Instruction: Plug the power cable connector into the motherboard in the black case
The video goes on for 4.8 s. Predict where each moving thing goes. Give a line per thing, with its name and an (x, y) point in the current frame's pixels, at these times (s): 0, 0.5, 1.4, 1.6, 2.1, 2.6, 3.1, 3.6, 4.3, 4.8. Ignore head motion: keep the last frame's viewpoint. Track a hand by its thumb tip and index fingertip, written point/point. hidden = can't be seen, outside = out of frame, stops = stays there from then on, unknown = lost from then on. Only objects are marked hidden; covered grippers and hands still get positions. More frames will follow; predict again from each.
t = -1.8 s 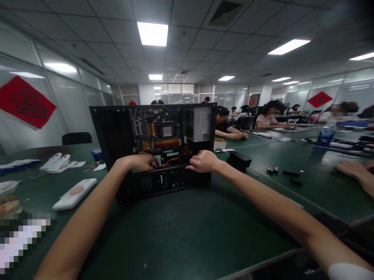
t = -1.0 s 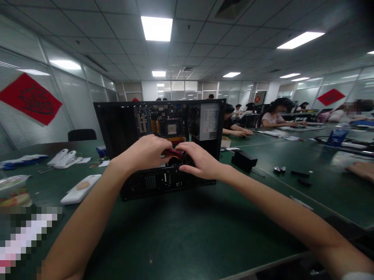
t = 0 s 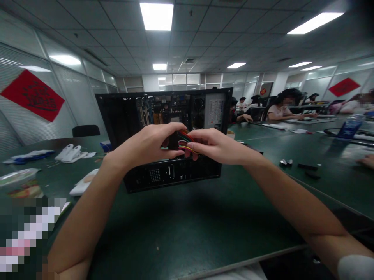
power cable connector with colored wires: (175, 141) (180, 140) (178, 142) (178, 141) (181, 138) (179, 137) (179, 120) (173, 119) (177, 141) (178, 142)
left hand: (180, 154)/(186, 131) (183, 153)/(191, 131) (181, 153)/(190, 133) (181, 152)/(190, 133) (180, 149)/(185, 129) (178, 147)/(184, 128) (173, 127)/(177, 117) (168, 126)/(168, 123) (172, 145)/(174, 146) (171, 145)/(172, 146)
right hand: (186, 148)/(187, 154) (183, 146)/(188, 152) (178, 149)/(178, 151) (178, 149)/(177, 150) (183, 147)/(179, 146) (180, 147)/(179, 146) (174, 122)/(176, 128) (181, 124)/(174, 118) (186, 144)/(186, 143) (186, 147)/(186, 145)

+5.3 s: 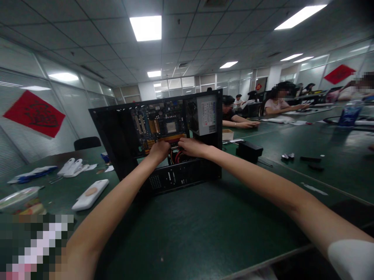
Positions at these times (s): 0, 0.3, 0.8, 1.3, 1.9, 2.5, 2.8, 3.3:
left hand: (169, 149)/(169, 151) (169, 149)/(169, 149) (170, 149)/(169, 150) (170, 151)/(169, 149) (171, 149)/(172, 150) (171, 149)/(171, 150) (171, 151)/(171, 155) (164, 157)/(160, 166)
right hand: (181, 151)/(180, 149) (176, 148)/(173, 147) (179, 151)/(177, 148) (178, 149)/(178, 147) (177, 148)/(177, 147) (181, 146)/(182, 149) (184, 150)/(188, 150) (212, 156)/(208, 152)

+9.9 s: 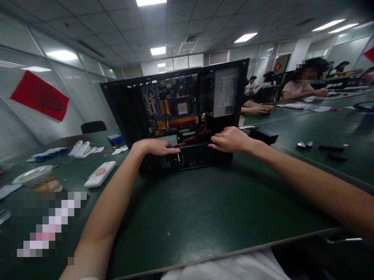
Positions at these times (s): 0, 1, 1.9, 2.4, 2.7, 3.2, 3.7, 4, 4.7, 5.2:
power cable connector with colored wires: hidden (175, 127) (182, 125) (177, 117) (176, 117) (175, 120) (177, 118) (177, 120) (175, 127) (176, 124)
left hand: (179, 151)/(170, 155) (186, 131)/(180, 130) (182, 137)/(190, 111) (182, 132)/(186, 108) (183, 132)/(187, 107) (181, 132)/(183, 113) (183, 131)/(184, 109) (183, 131)/(181, 115) (182, 137)/(183, 127) (174, 141)/(173, 141)
right hand: (209, 145)/(216, 143) (176, 132)/(184, 134) (188, 125)/(201, 134) (179, 119)/(183, 128) (179, 118)/(183, 127) (176, 129)/(182, 131) (180, 128)/(184, 130) (180, 128)/(184, 131) (182, 134)/(179, 134) (183, 126)/(181, 126)

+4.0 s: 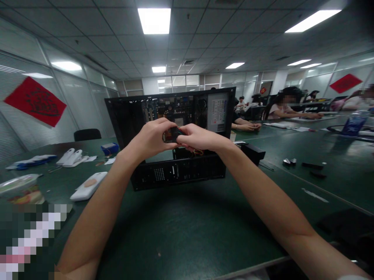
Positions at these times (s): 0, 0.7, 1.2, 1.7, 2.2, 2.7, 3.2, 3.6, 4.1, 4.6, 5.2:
power cable connector with colored wires: (175, 134) (173, 139) (174, 137) (175, 142) (176, 142) (177, 141) stops
left hand: (180, 145)/(179, 129) (179, 149)/(179, 140) (170, 152)/(169, 153) (174, 150)/(170, 155) (179, 148)/(172, 152) (178, 146)/(173, 152) (177, 146)/(174, 151) (178, 144)/(173, 150) (177, 144)/(174, 149) (176, 143)/(174, 149) (174, 151)/(171, 160)
right hand: (177, 142)/(181, 144) (179, 146)/(176, 147) (180, 139)/(177, 138) (179, 145)/(177, 143) (179, 147)/(177, 144) (180, 147)/(180, 144) (181, 144)/(181, 142) (182, 145)/(181, 142) (186, 143)/(185, 145) (187, 145)/(188, 146) (218, 163)/(219, 157)

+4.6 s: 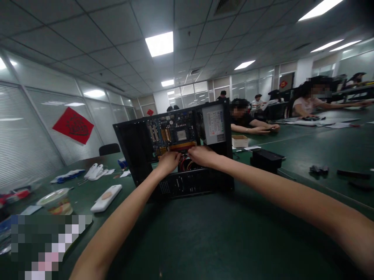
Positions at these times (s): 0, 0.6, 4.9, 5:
left hand: (181, 155)/(180, 160) (179, 163)/(177, 172) (165, 161)/(160, 169) (167, 165)/(159, 173)
right hand: (191, 156)/(193, 157) (224, 175)/(225, 168) (162, 189)/(164, 181) (172, 186)/(172, 175)

